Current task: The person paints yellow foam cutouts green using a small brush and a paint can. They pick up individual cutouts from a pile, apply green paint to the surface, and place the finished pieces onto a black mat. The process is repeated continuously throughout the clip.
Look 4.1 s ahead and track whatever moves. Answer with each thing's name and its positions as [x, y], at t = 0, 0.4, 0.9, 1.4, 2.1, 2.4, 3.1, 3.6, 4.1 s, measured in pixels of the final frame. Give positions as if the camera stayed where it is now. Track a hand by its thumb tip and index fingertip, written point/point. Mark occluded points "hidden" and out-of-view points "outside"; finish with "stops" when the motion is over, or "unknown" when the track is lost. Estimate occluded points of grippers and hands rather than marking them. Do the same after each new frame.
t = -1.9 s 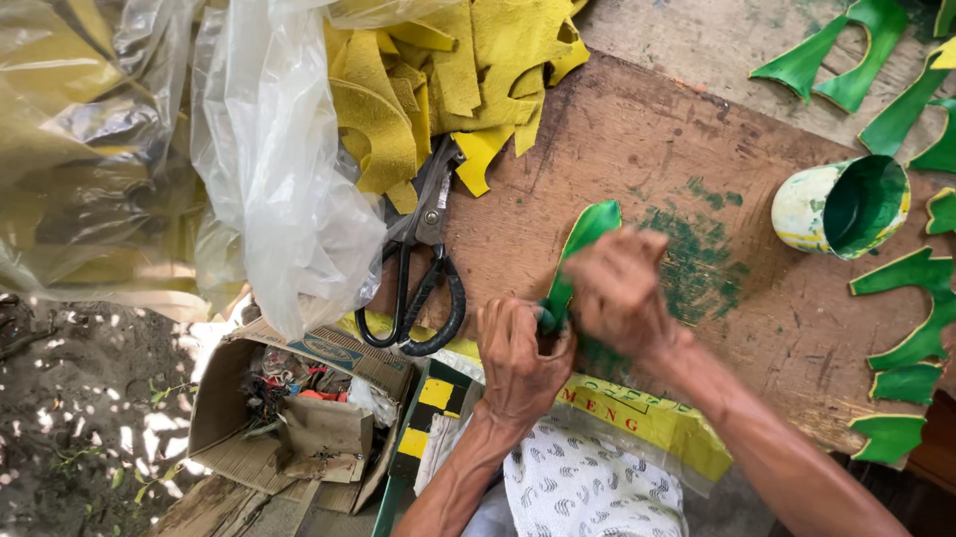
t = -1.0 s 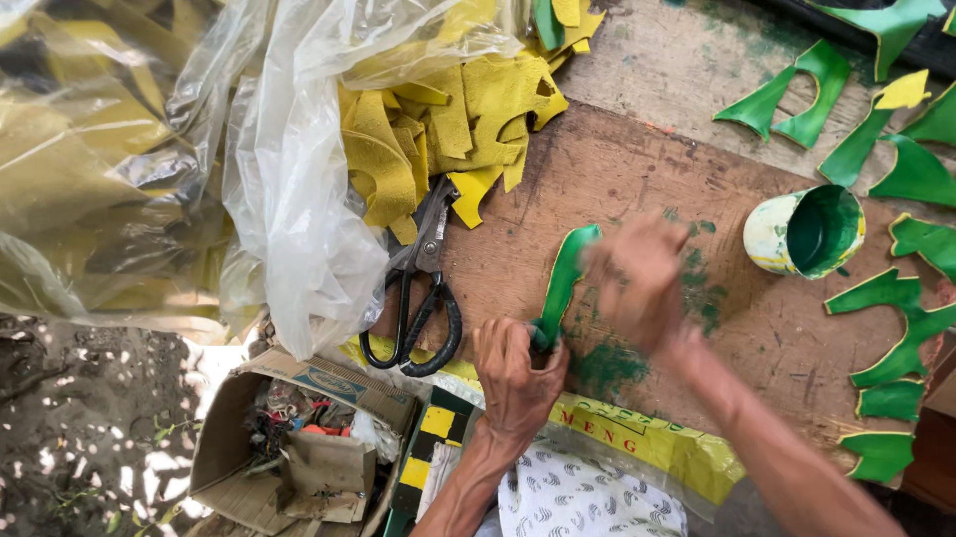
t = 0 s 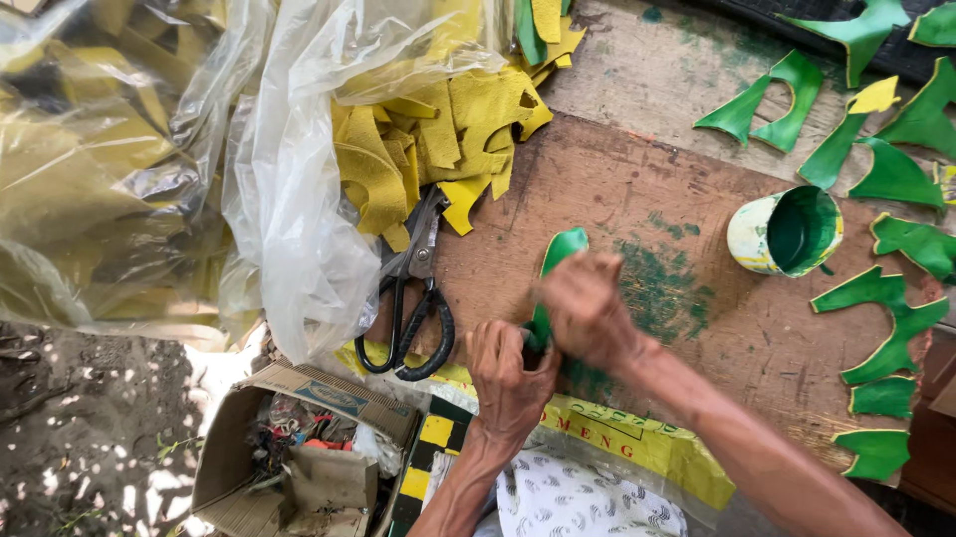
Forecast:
narrow green foam cutout: [554, 276] [552, 277] [591, 265] [567, 287] [571, 301] [591, 279] outside outside hidden
small green-stained paint dauber: [614, 197] [635, 181] [664, 276] [662, 302] [619, 241] [669, 211] [627, 269] [635, 274] [644, 278]
left hand: [551, 341]/[528, 342] [548, 338]/[524, 339] [550, 265]/[548, 218] [587, 349]/[540, 294] [556, 351]/[533, 305] [574, 332]/[553, 286] outside outside unknown
right hand: [563, 255]/[561, 263] [630, 208]/[630, 218] [665, 271]/[669, 262] [658, 299]/[662, 291] [608, 251]/[608, 256] [665, 217]/[674, 214] [625, 273]/[635, 266] [629, 261]/[641, 253] [645, 276]/[654, 266]

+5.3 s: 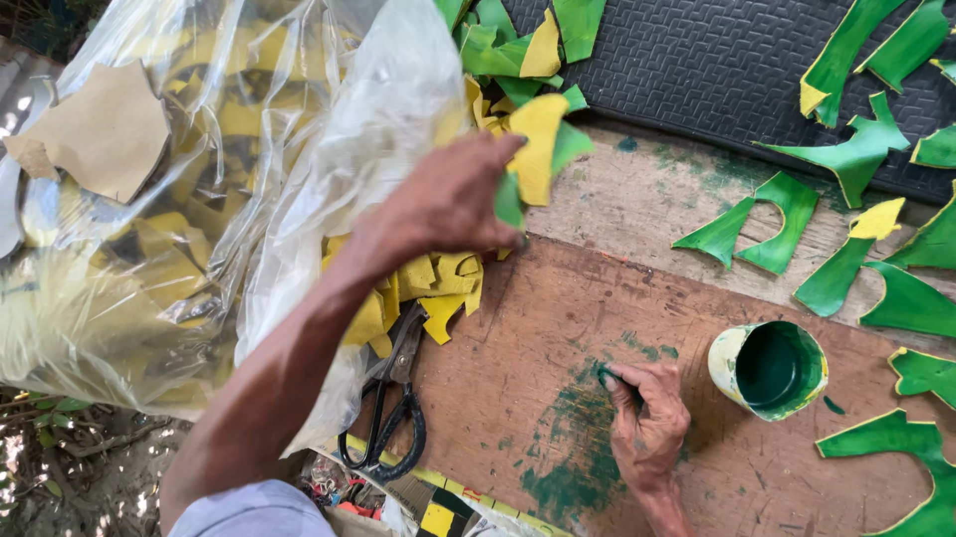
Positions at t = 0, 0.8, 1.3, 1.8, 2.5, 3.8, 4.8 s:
small green-stained paint dauber: [608, 376] [614, 372] [620, 380] [620, 380] [711, 447] hidden [872, 371]
flared green foam cutout with yellow tab: [559, 152] [542, 340] [543, 358] [543, 358] [558, 392] [585, 383] [591, 385]
tapered green foam cutout with yellow back: [533, 145] [515, 264] [537, 244] [597, 176] stops
left hand: [517, 241]/[513, 153] [518, 413]/[500, 351] [527, 295]/[521, 279] [538, 276]/[541, 255] [533, 466]/[509, 408] [534, 448]/[532, 416] [537, 428]/[542, 408]
right hand: [610, 374]/[614, 365] [616, 369]/[620, 364] [618, 375]/[623, 370] [619, 377]/[625, 372] [729, 453]/[728, 435] [867, 365]/[856, 350] [873, 374]/[872, 362]

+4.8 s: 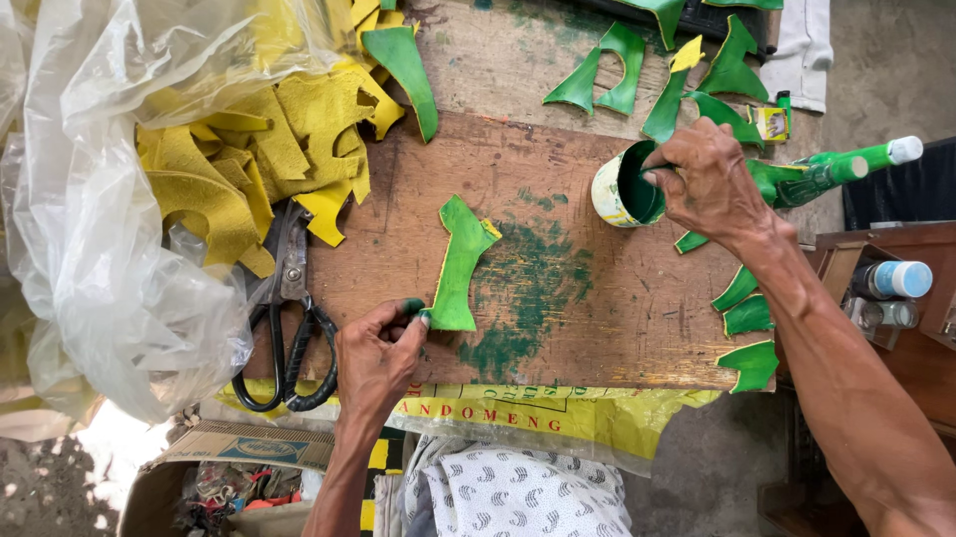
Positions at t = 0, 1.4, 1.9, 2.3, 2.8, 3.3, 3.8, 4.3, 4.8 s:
small green-stained paint dauber: [651, 176] [568, 266] [496, 321] [498, 324] [481, 281] [483, 323] [461, 265] [442, 339] [476, 296]
flared green foam cutout with yellow tab: [459, 264] [453, 283] [466, 280] [462, 273] [462, 269] [462, 272] [460, 284] [466, 272] [439, 320]
left hand: [420, 319]/[418, 303] [400, 310]/[409, 302] [431, 346]/[432, 334] [443, 351]/[446, 327] [430, 332]/[426, 302] [431, 329]/[419, 301] [431, 334]/[419, 315] [388, 321]/[383, 304] [423, 384]/[409, 339]
right hand: [652, 178]/[650, 169] [568, 266]/[571, 254] [499, 320]/[497, 309] [499, 323]/[497, 312] [482, 282]/[482, 272] [477, 316]/[476, 321] [464, 278]/[465, 279] [449, 318]/[450, 321] [478, 302]/[478, 300]

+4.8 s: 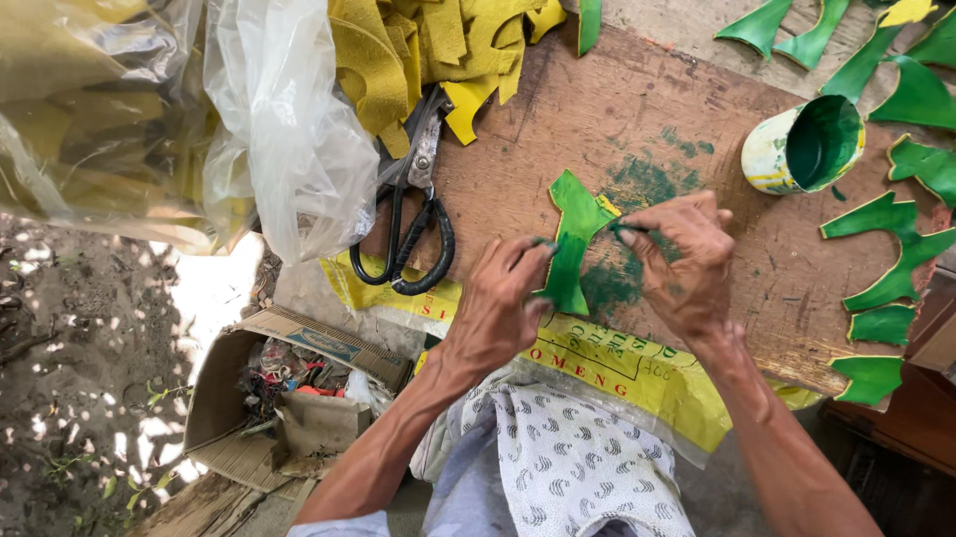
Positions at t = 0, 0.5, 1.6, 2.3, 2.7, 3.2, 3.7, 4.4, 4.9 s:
small green-stained paint dauber: [618, 228] [606, 235] [637, 248] [654, 145] [638, 133] [618, 157] [638, 145] [631, 106] [692, 172]
flared green foam cutout with yellow tab: [572, 242] [576, 244] [602, 204] [613, 190] [609, 186] [607, 185] [610, 182] [606, 181] [606, 195]
left hand: [538, 300]/[542, 250] [535, 314]/[548, 267] [582, 290]/[560, 223] [596, 267]/[573, 221] [597, 261]/[571, 215] [594, 256]/[570, 209] [596, 259]/[570, 214] [595, 255]/[567, 216] [553, 176]/[592, 105]
right hand: [617, 234]/[620, 232] [609, 240]/[613, 230] [637, 252]/[644, 242] [648, 145]/[653, 150] [637, 152]/[629, 155] [631, 137]/[622, 149] [639, 144]/[638, 146] [625, 109]/[630, 107] [697, 170]/[704, 163]

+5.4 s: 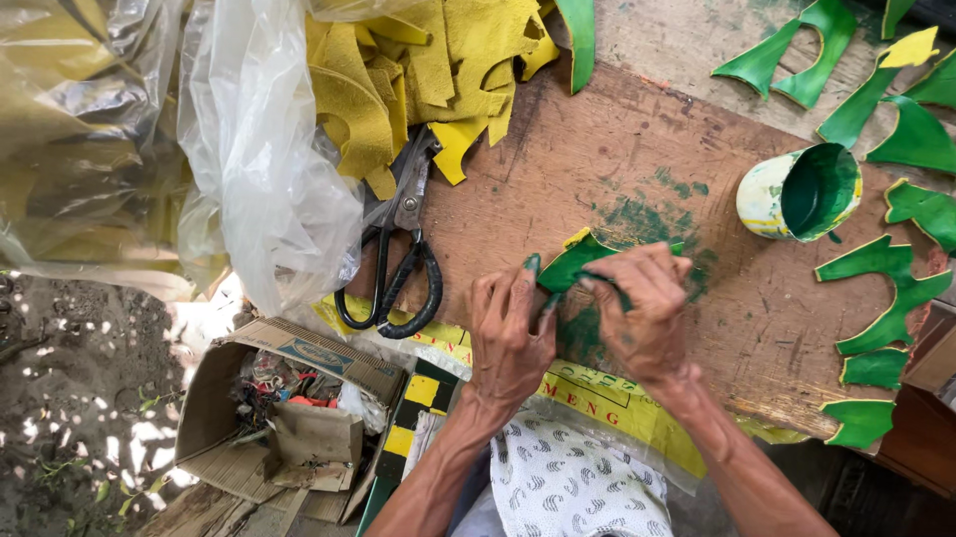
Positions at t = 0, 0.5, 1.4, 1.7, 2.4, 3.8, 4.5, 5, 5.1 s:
small green-stained paint dauber: [587, 277] [567, 287] [575, 259] [570, 263] [603, 214] [561, 260] [583, 225] [594, 208] [572, 245]
flared green foam cutout with yellow tab: [583, 260] [578, 259] [566, 262] [567, 254] [586, 251] [567, 241] [568, 250] [579, 246] [564, 260]
left hand: [548, 309]/[533, 259] [555, 302]/[528, 258] [557, 300]/[523, 251] stops
right hand: [585, 277]/[591, 268] [580, 267]/[576, 271] [565, 261]/[568, 262] [571, 252]/[571, 256] [593, 225]/[595, 226] [564, 241]/[565, 244] [581, 242]/[574, 247] [590, 223]/[585, 228] [588, 227]/[584, 235]

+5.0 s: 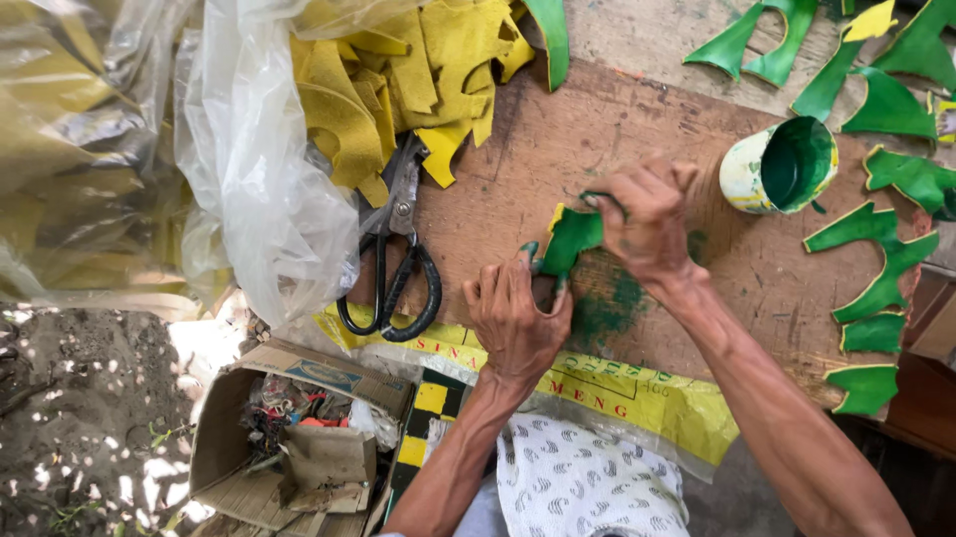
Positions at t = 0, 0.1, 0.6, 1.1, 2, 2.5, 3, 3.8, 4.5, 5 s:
small green-stained paint dauber: [590, 198] [572, 236] [698, 227] [574, 298] [605, 183] [584, 248] [566, 264] [608, 207] [648, 174] hidden
flared green foam cutout with yellow tab: [578, 234] [565, 249] [609, 222] [568, 263] [575, 252] [568, 252] [563, 260] [572, 253] stops
left hand: [563, 284]/[530, 248] [565, 284]/[530, 248] [560, 297]/[569, 209] [551, 345]/[535, 274] [558, 334]/[528, 267] [554, 330]/[525, 259] [556, 335]/[526, 260] stops
right hand: [587, 213]/[583, 219] [585, 217]/[582, 226] [700, 227]/[705, 215] [580, 296]/[583, 288] [599, 203]/[595, 209] [602, 223]/[588, 234] [570, 253]/[570, 256] [609, 225]/[603, 225] [637, 179]/[627, 190] [566, 286]/[561, 281]

